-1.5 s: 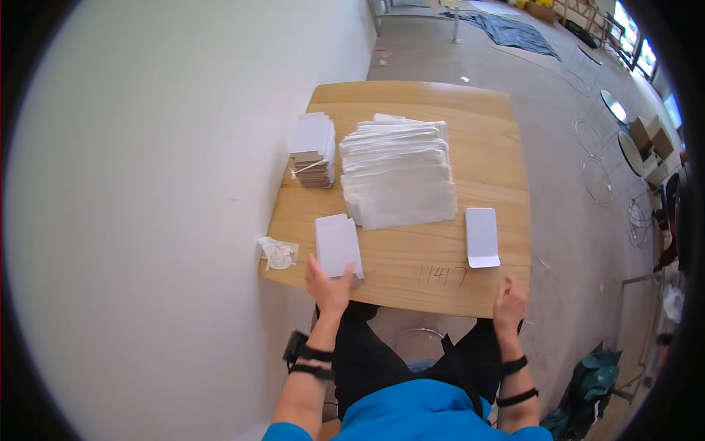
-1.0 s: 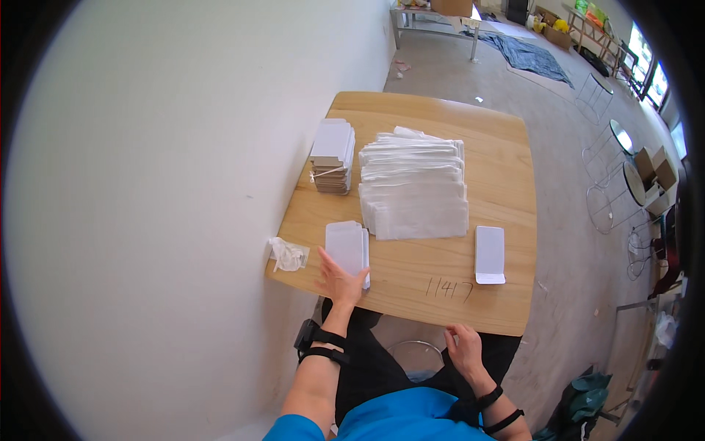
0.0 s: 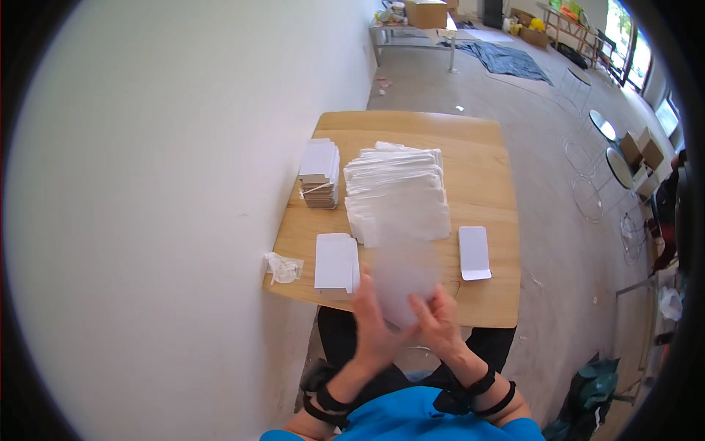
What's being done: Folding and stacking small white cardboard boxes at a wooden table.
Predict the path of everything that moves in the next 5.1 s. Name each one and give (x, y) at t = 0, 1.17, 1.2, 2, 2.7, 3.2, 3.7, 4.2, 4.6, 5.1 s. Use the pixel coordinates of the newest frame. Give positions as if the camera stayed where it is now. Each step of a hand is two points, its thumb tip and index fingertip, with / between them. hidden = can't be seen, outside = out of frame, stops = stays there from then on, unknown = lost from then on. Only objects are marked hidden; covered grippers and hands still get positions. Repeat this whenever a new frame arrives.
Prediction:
small white cardboard box: (404, 281) (430, 338) (430, 338) (429, 380) (432, 394) (442, 377) (439, 333) (432, 342) (431, 332) (427, 340)
left hand: (406, 314)/(352, 275) (411, 345)/(410, 323) (411, 344)/(409, 322) (435, 361)/(444, 347) (433, 367)/(443, 354) (444, 380)/(444, 374) (441, 369)/(400, 303) (441, 358)/(411, 308) (431, 345)/(414, 310) (420, 342)/(421, 310)
right hand: (410, 301)/(409, 288) (469, 331)/(480, 326) (470, 331)/(480, 327) (466, 348)/(468, 335) (457, 372)/(457, 363) (460, 374)/(470, 368) (466, 317)/(464, 315) (451, 351)/(459, 325) (447, 336)/(461, 323) (419, 370)/(421, 347)

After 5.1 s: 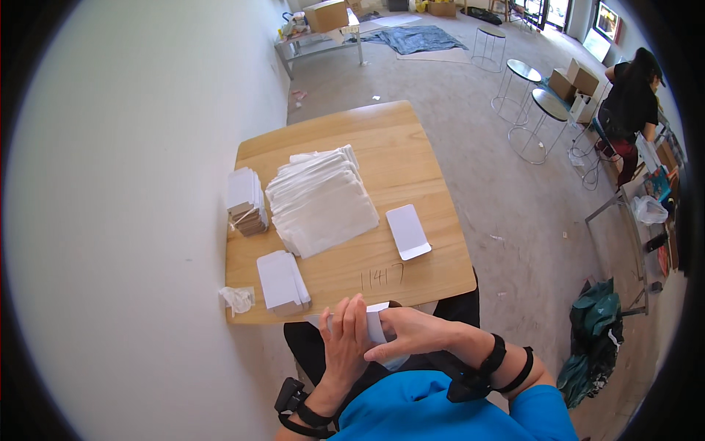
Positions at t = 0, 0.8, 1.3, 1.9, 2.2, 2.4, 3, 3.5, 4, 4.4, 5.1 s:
small white cardboard box: (373, 327) (361, 303) (373, 303) (386, 313) (392, 321) (388, 328) (381, 315) (374, 303) (378, 311) (366, 310) (368, 310)
left hand: (373, 330)/(357, 300) (389, 322)/(364, 291) (396, 318)/(363, 290) (370, 310)/(360, 291) (376, 319)/(369, 297) (385, 331)/(369, 303) (393, 333)/(381, 313) (376, 313)/(364, 299) (383, 324)/(361, 299) (367, 307)/(350, 289) (358, 323)/(350, 291)
right hand: (370, 357)/(371, 335) (376, 346)/(378, 292) (391, 327)/(391, 298) (428, 316)/(395, 313) (442, 331)/(397, 323) (421, 339)/(397, 315) (398, 320)/(397, 295) (394, 296)/(389, 286) (399, 310)/(375, 315) (408, 306)/(379, 301) (395, 311)/(379, 306)

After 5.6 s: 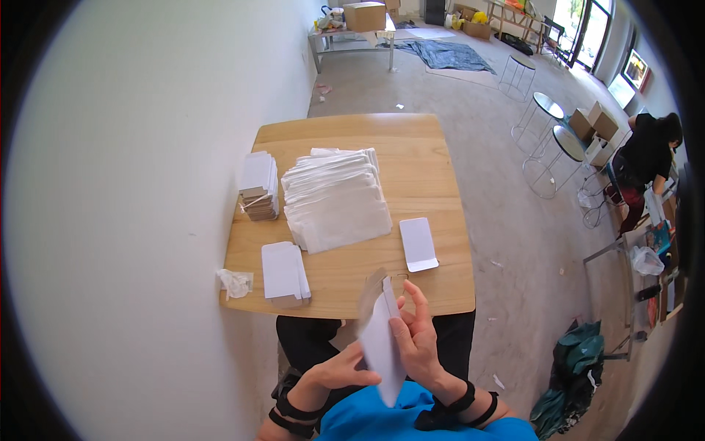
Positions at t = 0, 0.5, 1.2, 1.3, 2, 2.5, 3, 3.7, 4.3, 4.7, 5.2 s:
small white cardboard box: (380, 337) (371, 338) (376, 321) (379, 324) (379, 301) (397, 312) (391, 343) (399, 351) (393, 359) (391, 363) (390, 366)
left hand: (380, 379)/(393, 320) (353, 367)/(392, 319) (380, 327)/(381, 313) (378, 329)/(383, 317) (357, 309)/(357, 307) (372, 328)/(350, 287) (372, 342)/(356, 312) (383, 351)/(367, 327) (374, 355)/(372, 345) (372, 356)/(370, 345) (376, 359)/(374, 352)
right hand: (392, 318)/(406, 285) (374, 332)/(393, 296) (385, 317)/(386, 297) (389, 307)/(391, 294) (391, 312)/(389, 304) (413, 314)/(432, 278) (407, 342)/(422, 319) (410, 351)/(426, 334) (409, 359)/(421, 343) (408, 359)/(419, 343) (413, 350)/(418, 334)

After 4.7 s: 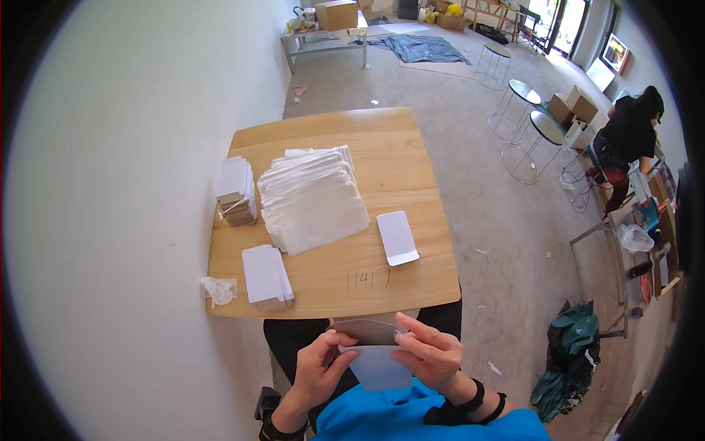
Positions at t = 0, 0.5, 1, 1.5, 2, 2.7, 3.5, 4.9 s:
small white cardboard box: (374, 358) (374, 362) (368, 385) (379, 374) (371, 377) (376, 380) (374, 384) (386, 365)
left hand: (355, 353)/(352, 342) (359, 355)/(357, 349) (362, 347)/(356, 331) (366, 348)/(374, 339) (372, 366)/(355, 327) (374, 370)/(361, 333) (360, 360)/(366, 340) (360, 361)/(354, 340)
right hand: (391, 354)/(400, 337) (396, 344)/(399, 328) (393, 338)/(395, 334) (394, 349)/(395, 340) (392, 348)/(388, 342) (402, 357)/(397, 347) (399, 362)/(393, 352) (394, 337)/(397, 322)

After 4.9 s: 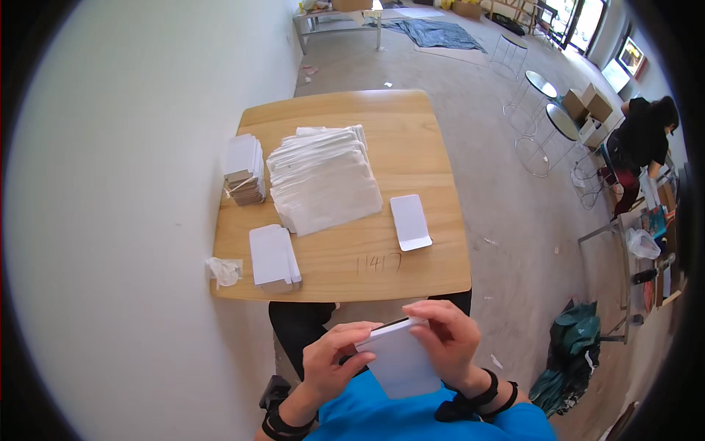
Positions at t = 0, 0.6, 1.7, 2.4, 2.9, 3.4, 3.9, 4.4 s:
small white cardboard box: (399, 358) (390, 359) (355, 306) (348, 317) (366, 335) (385, 340) (404, 351) (387, 332)
left hand: (372, 353)/(367, 331) (356, 328)/(358, 315) (312, 302)/(323, 292) (275, 308)/(305, 272) (313, 329)/(329, 274) (343, 333)/(351, 286) (355, 359)/(363, 293) (346, 326)/(351, 285)
right hand: (409, 329)/(413, 313) (411, 323)/(414, 296) (383, 346)/(378, 329) (330, 368)/(319, 324) (333, 371)/(329, 318) (349, 380)/(350, 334) (379, 383)/(367, 366) (365, 379)/(356, 346)

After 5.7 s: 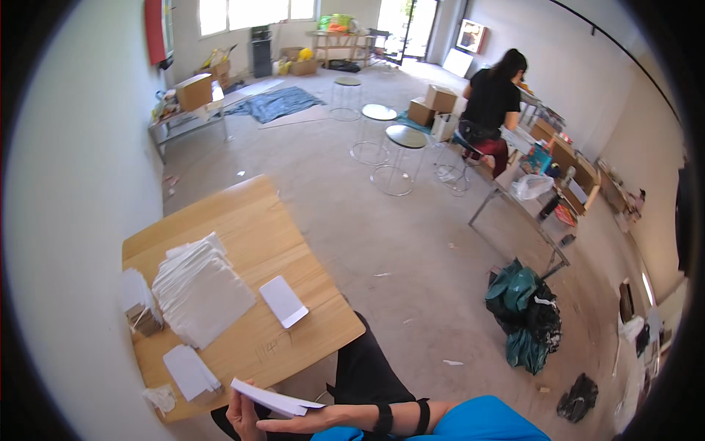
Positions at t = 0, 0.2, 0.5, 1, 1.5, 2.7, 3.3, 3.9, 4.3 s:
left hand: (247, 395)/(245, 380) (244, 399)/(241, 384) (245, 385)/(239, 368) (246, 368)/(249, 348) (299, 346)/(297, 331) (298, 356)/(293, 340) (297, 363)/(292, 345) stops
right hand: (263, 425)/(252, 391) (262, 411)/(248, 409) (258, 421)/(246, 393) (281, 414)/(269, 381) (327, 372)/(309, 354) (348, 378)/(326, 361) (349, 376)/(327, 360) (348, 379)/(325, 363) (346, 381)/(324, 365)

